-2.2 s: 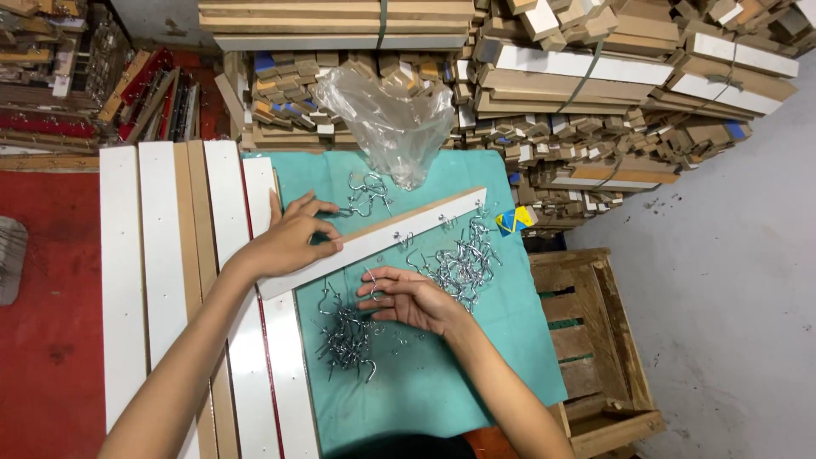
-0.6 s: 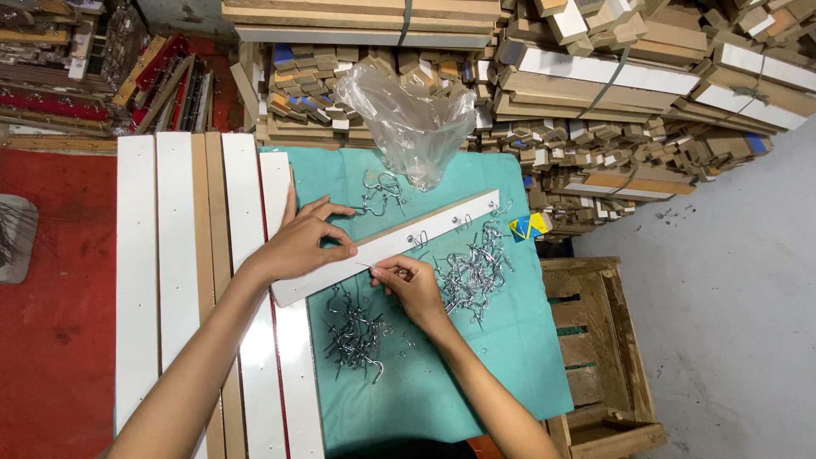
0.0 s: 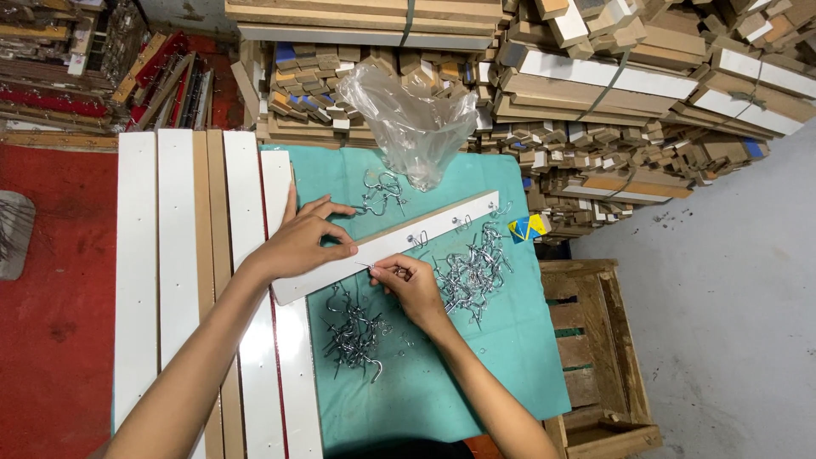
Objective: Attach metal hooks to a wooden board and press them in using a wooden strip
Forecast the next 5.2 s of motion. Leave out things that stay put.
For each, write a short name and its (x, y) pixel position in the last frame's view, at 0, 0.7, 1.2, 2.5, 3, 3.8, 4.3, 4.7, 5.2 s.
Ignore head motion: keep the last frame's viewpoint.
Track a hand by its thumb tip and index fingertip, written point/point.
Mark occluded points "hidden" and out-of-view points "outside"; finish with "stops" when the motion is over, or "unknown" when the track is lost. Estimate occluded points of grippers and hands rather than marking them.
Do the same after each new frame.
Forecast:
left hand: (357, 253)/(355, 252) (361, 256)/(354, 256) (364, 258)/(358, 260) (366, 257)/(358, 257) (365, 255)/(358, 257) (350, 262)/(341, 255) stops
right hand: (372, 272)/(373, 267) (363, 271)/(374, 283) (364, 279)/(366, 283) (363, 270)/(361, 278) (354, 266)/(359, 275) (381, 312)/(379, 313) (421, 307)/(406, 279) (414, 292)/(404, 292) (420, 319)/(407, 305)

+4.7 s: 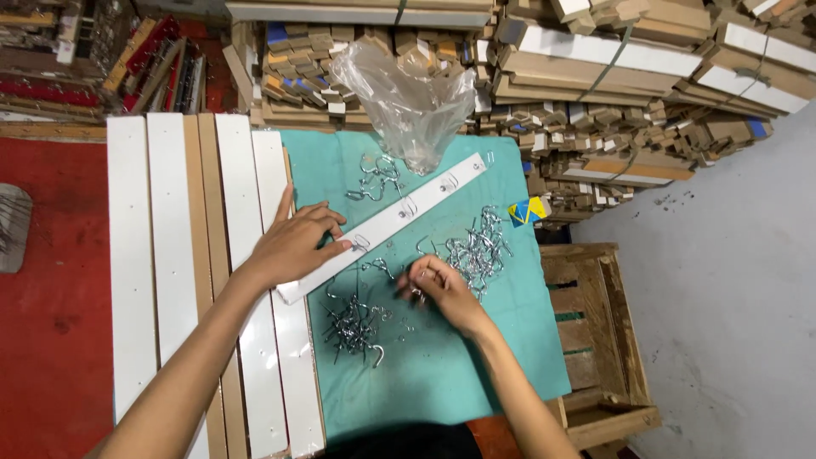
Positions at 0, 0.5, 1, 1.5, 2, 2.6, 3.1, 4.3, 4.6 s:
white-faced wooden board with hooks: (383, 228) (382, 228) (383, 230) (381, 230) (382, 228) (381, 229) (382, 229) (370, 239) (348, 252)
silver metal hook: (360, 244) (361, 249) (361, 258) (361, 257) (361, 257) (361, 257) (361, 257) (343, 267) (316, 282)
silver metal hook: (418, 277) (410, 290) (334, 299) (315, 291) (315, 292) (315, 291) (313, 290) (272, 304) (244, 313)
left hand: (349, 247)/(338, 244) (350, 247)/(339, 244) (350, 248)/(338, 244) (352, 247)/(339, 245) (351, 247)/(339, 246) (351, 248)/(339, 246) (349, 248)/(338, 247) (339, 256)/(317, 257) (313, 267)/(300, 261)
right hand: (413, 275)/(403, 274) (419, 301)/(406, 288) (339, 305)/(341, 302) (325, 296)/(325, 295) (324, 296)/(324, 296) (325, 295)/(323, 294) (324, 295)/(321, 292) (372, 309)/(374, 298) (439, 285)/(437, 281)

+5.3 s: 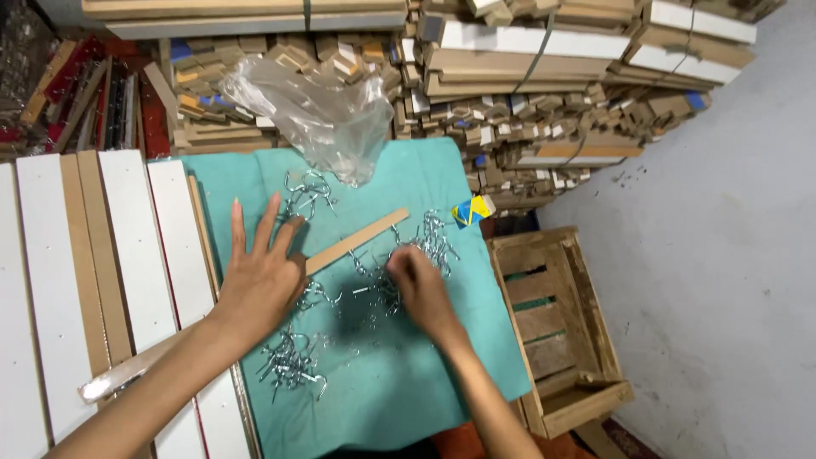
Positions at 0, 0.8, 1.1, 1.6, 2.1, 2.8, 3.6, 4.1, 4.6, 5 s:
white-faced wooden board with hooks: (255, 297) (270, 290) (255, 294) (261, 294) (266, 292) (267, 291) (270, 292) (303, 275) (292, 282) (284, 287)
left hand: (305, 281)/(296, 263) (368, 264)/(377, 224) (359, 259)/(373, 228) (365, 254)/(384, 224) (361, 249)/(365, 226) (360, 250)/(368, 224) (359, 256)/(364, 227) (352, 252)/(373, 221) (346, 255)/(363, 224) (341, 254)/(358, 225)
right hand: (390, 266)/(390, 265) (392, 221)/(398, 215) (382, 222)/(385, 212) (389, 218)/(394, 210) (385, 219)/(389, 211) (382, 220)/(385, 213) (383, 223)/(385, 218) (418, 216)/(425, 213) (393, 220)/(396, 217) (384, 221)/(384, 219)

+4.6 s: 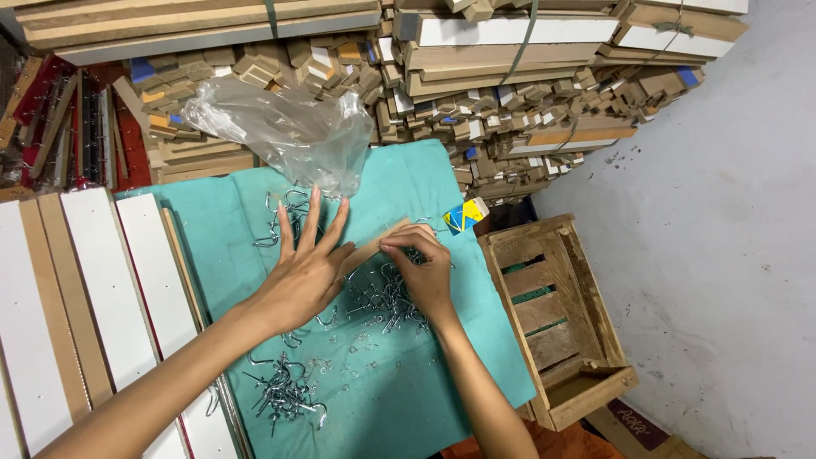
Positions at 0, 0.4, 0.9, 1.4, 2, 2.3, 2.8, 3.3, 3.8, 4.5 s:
white-faced wooden board with hooks: (278, 317) (271, 322) (269, 324) (267, 326) (262, 319) (259, 326) (255, 326) (255, 327) (250, 327) (249, 332)
left hand: (333, 283)/(349, 249) (328, 281)/(344, 249) (331, 278)/(342, 251) (332, 277)/(343, 251) (333, 277)/(342, 250) (335, 281)/(345, 253) (334, 279)/(343, 253) (336, 279)/(343, 252) (334, 279)/(340, 254) (327, 284)/(337, 260)
right hand: (380, 244)/(381, 242) (370, 244)/(370, 243) (370, 246)/(371, 251) (365, 237)/(377, 245) (370, 244)/(379, 239) (374, 241)/(380, 242) (384, 249)/(382, 261) (386, 242)/(382, 243) (384, 239)/(381, 236) (368, 252)/(377, 273)

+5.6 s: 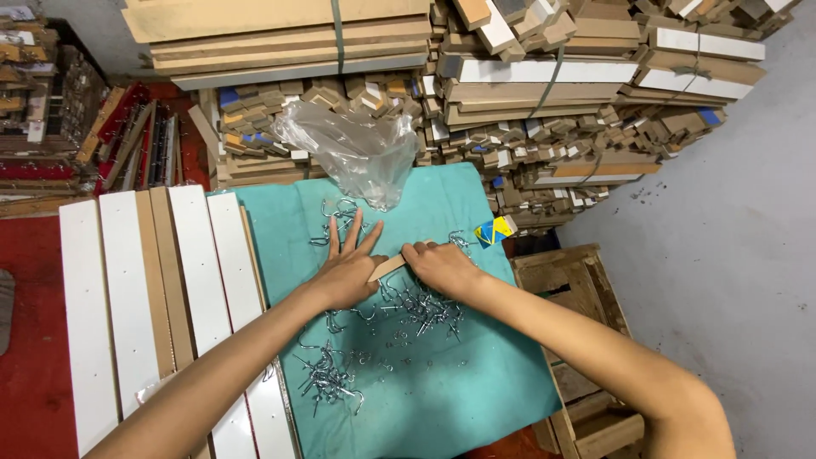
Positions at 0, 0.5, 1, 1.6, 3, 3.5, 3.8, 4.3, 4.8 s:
right hand: (417, 260)/(414, 257) (401, 256)/(416, 275) (420, 252)/(417, 252) (396, 259)/(408, 269) (419, 255)/(410, 255) (417, 266)/(414, 267) (419, 254)/(407, 252) (420, 259)/(415, 255) (410, 261)/(415, 260)

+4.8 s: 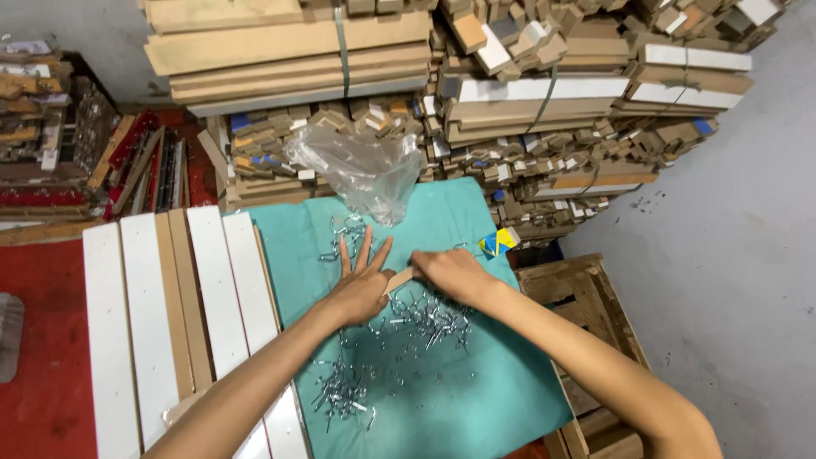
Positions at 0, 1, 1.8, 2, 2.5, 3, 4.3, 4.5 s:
white-faced wooden board with hooks: (311, 335) (313, 337) (312, 327) (329, 319) (349, 291) (363, 294) (370, 288) (370, 287)
left hand: (382, 300)/(391, 275) (385, 299)/(395, 279) (384, 300)/(389, 280) (370, 325)/(358, 291) (355, 300)/(342, 296) (365, 309)/(356, 289) (348, 331)/(343, 296) (348, 331)/(343, 296)
right hand: (418, 274)/(422, 273) (415, 272)/(424, 288) (412, 272)/(418, 283) (427, 261)/(428, 271) (415, 316)/(415, 321) (416, 338)/(416, 330) (389, 352)/(390, 342) (368, 351)/(369, 352)

